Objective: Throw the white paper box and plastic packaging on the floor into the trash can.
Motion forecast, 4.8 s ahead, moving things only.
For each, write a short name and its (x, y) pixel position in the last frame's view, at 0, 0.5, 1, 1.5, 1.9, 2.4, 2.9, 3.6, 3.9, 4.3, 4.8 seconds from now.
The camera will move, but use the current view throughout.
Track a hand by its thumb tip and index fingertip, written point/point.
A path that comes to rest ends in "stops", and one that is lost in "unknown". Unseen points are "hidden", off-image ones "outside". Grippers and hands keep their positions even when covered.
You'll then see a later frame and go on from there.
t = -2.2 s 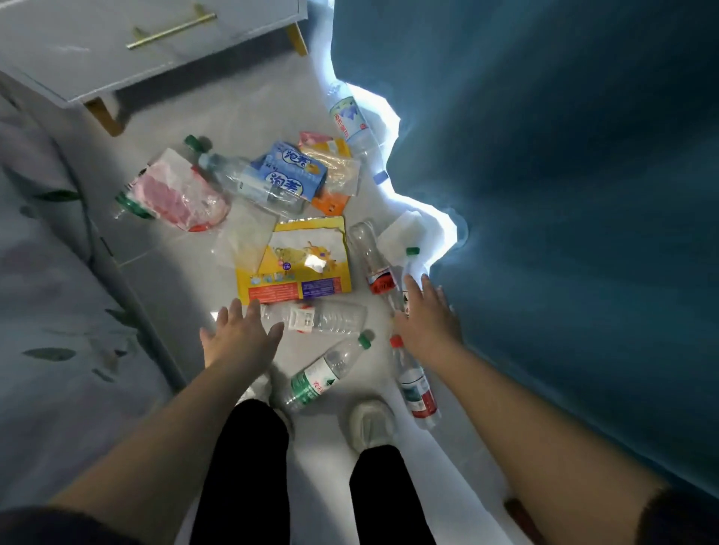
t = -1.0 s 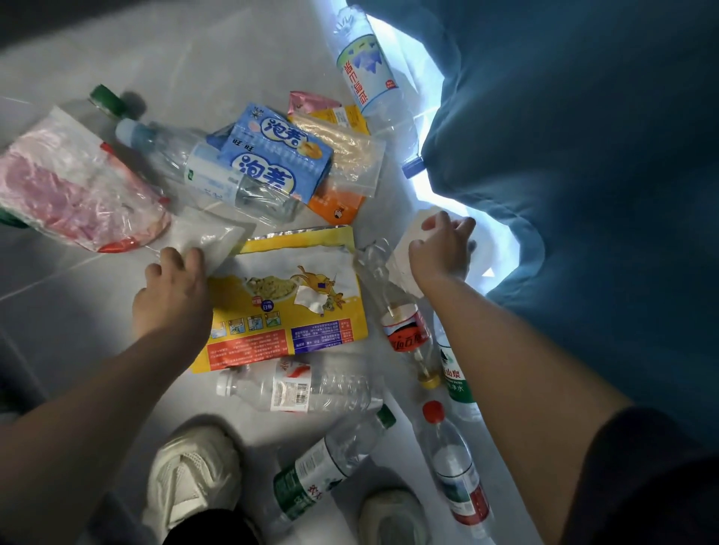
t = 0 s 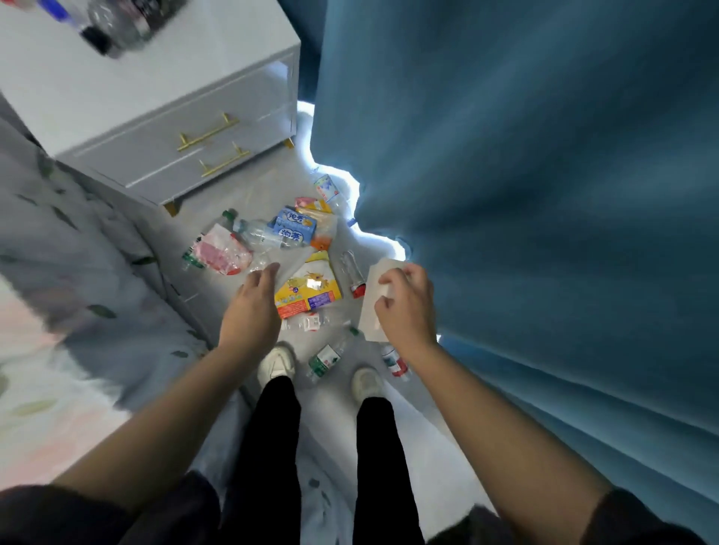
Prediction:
white paper box: (383, 299) (624, 489) outside outside outside outside outside outside outside outside hidden
translucent white plastic packaging: (283, 265) (490, 404) outside outside outside outside outside outside outside outside hidden
left hand: (260, 301)/(273, 258) (403, 432)/(463, 363) outside outside outside outside outside outside outside outside outside
right hand: (389, 297)/(382, 281) (599, 467)/(612, 440) outside outside outside outside outside outside outside outside outside

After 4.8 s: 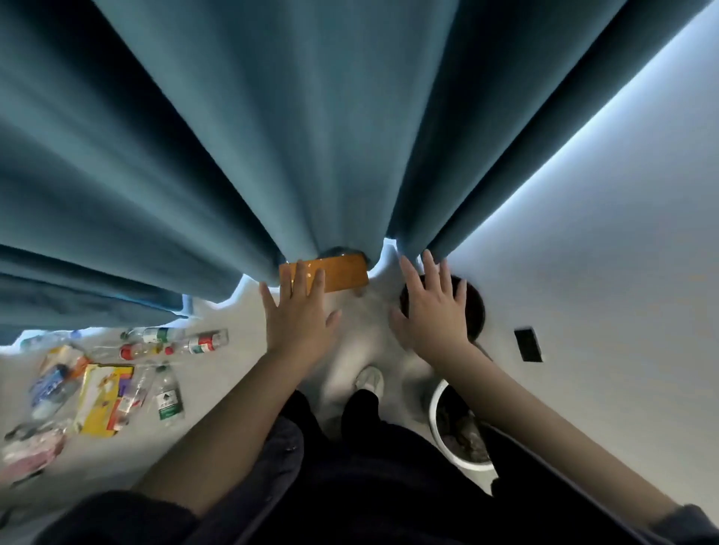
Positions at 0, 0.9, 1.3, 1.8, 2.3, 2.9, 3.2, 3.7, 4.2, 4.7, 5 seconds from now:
pink and clear plastic bag: (31, 449) (31, 449) (31, 449) (31, 449) (31, 449) (36, 446) (33, 445) outside outside outside outside
long clear plastic wrapper: hidden (65, 356) (65, 356) (65, 356) (65, 356) (58, 356) (66, 355) (17, 365) outside outside outside
left hand: (338, 303)/(317, 263) outside outside outside outside (68, 432)/(53, 427) (61, 435)/(52, 430) outside outside outside outside
right hand: (387, 299)/(406, 252) outside outside outside (15, 401)/(8, 381) (70, 367)/(55, 355) (68, 353)/(62, 348) (21, 365)/(29, 357) outside outside outside

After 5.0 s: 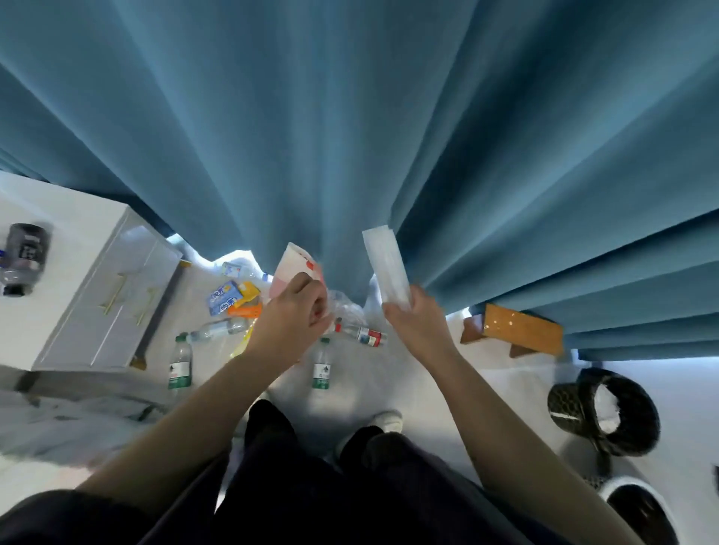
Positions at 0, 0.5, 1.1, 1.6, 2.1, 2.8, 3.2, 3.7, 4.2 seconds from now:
pink and clear plastic bag: (299, 275) (488, 276) (709, 287) outside (703, 386) (608, 397) (593, 396) (606, 397) (606, 397)
long clear plastic wrapper: (386, 266) (571, 301) outside outside outside (629, 415) (616, 413) (633, 410) (633, 410)
left hand: (327, 317)/(317, 310) (509, 318)/(502, 313) (708, 324)/(717, 314) outside (708, 412)/(718, 407) (615, 419)/(617, 401) (598, 414)/(600, 399) (611, 415)/(616, 399) outside
right hand: (387, 301)/(393, 298) (570, 336)/(575, 335) outside outside outside (614, 435)/(630, 418) (595, 426)/(602, 409) (616, 426)/(622, 411) outside

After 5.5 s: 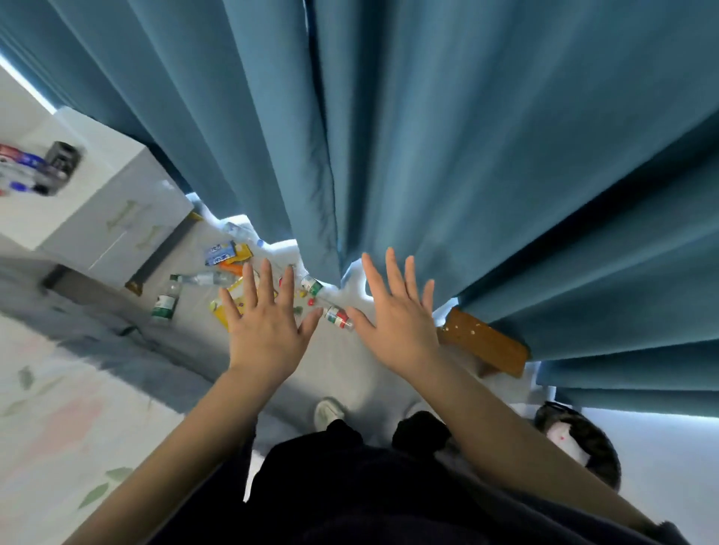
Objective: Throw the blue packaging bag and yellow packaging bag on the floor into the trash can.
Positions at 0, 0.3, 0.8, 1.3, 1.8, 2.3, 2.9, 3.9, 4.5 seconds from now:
blue snack bag: (220, 254) (220, 254) (220, 254) (220, 254) (220, 254) (225, 251) (191, 236) (184, 145) (370, 197)
small yellow packaging bag: (240, 253) (240, 253) (240, 253) (240, 253) (240, 253) (238, 254) (242, 240) (243, 147) (433, 241)
left hand: (317, 304)/(285, 266) (263, 280)/(229, 254) (187, 223)/(151, 215) (164, 226)/(149, 210) (209, 261)/(203, 248) (221, 256)/(214, 243) (183, 237)/(179, 237) (174, 158)/(168, 154) (352, 208)/(346, 205)
right hand: (350, 303)/(367, 252) (301, 274)/(311, 226) (214, 202)/(207, 167) (194, 206)/(192, 185) (230, 262)/(234, 250) (243, 249)/(235, 237) (247, 232)/(248, 233) (246, 146)/(248, 156) (440, 251)/(435, 264)

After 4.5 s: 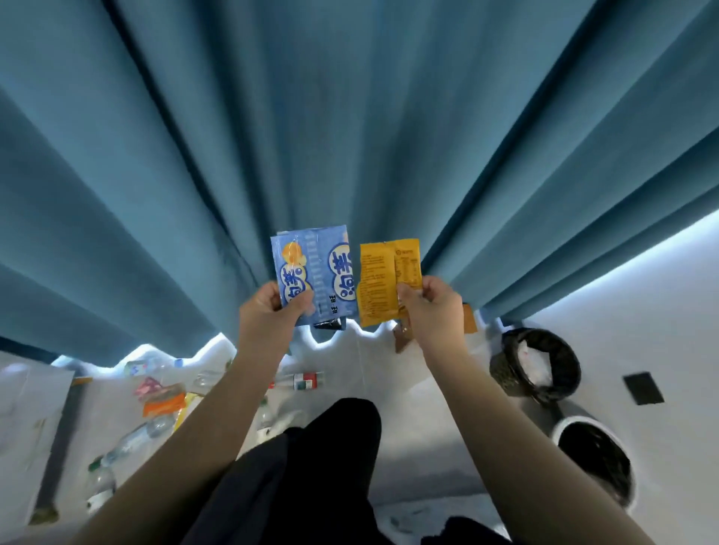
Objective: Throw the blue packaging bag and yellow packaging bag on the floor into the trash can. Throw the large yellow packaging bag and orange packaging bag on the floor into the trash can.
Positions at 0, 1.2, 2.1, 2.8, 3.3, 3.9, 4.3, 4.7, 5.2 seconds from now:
blue snack bag: (316, 275) (621, 291) (534, 354) (531, 348) (531, 348) (531, 348) hidden hidden hidden
small yellow packaging bag: (390, 281) (678, 336) (551, 367) (592, 338) hidden hidden hidden hidden hidden
left hand: (308, 294)/(303, 296) (612, 293)/(616, 287) (530, 350)/(529, 350) (561, 331)/(558, 309) (606, 309)/(586, 277) (456, 339)/(419, 320) (296, 404)/(252, 393) (226, 429)/(179, 430) (134, 442)/(94, 455)
right hand: (403, 286)/(405, 298) (683, 341)/(690, 346) (561, 372)/(557, 371) (594, 352)/(601, 338) (625, 323)/(631, 296) (491, 315)/(478, 277) (360, 352)/(344, 310) (279, 358)/(258, 323) (152, 386)/(125, 365)

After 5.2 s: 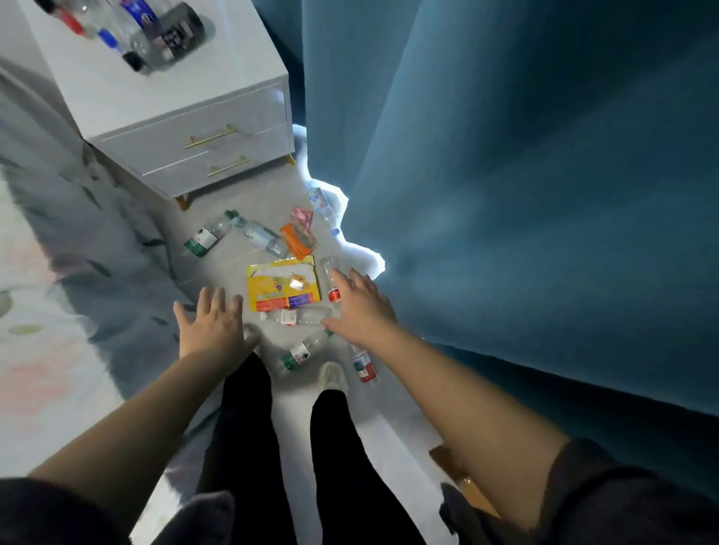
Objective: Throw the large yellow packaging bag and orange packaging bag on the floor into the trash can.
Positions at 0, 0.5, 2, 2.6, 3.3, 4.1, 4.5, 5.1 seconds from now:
large yellow packaging bag: (283, 284) (283, 284) (240, 257) (243, 249) (232, 49) hidden hidden outside
orange and clear packaging bag: (298, 238) (298, 238) (296, 221) (298, 230) (345, 93) hidden hidden hidden
left hand: (261, 326)/(237, 288) (270, 287)/(262, 258) (218, 257)/(218, 250) (214, 251)/(214, 247) (153, 78)/(150, 67) outside outside outside
right hand: (323, 317)/(333, 265) (288, 264)/(306, 242) (296, 216)/(308, 214) (304, 233)/(306, 220) (353, 118)/(373, 106) unknown

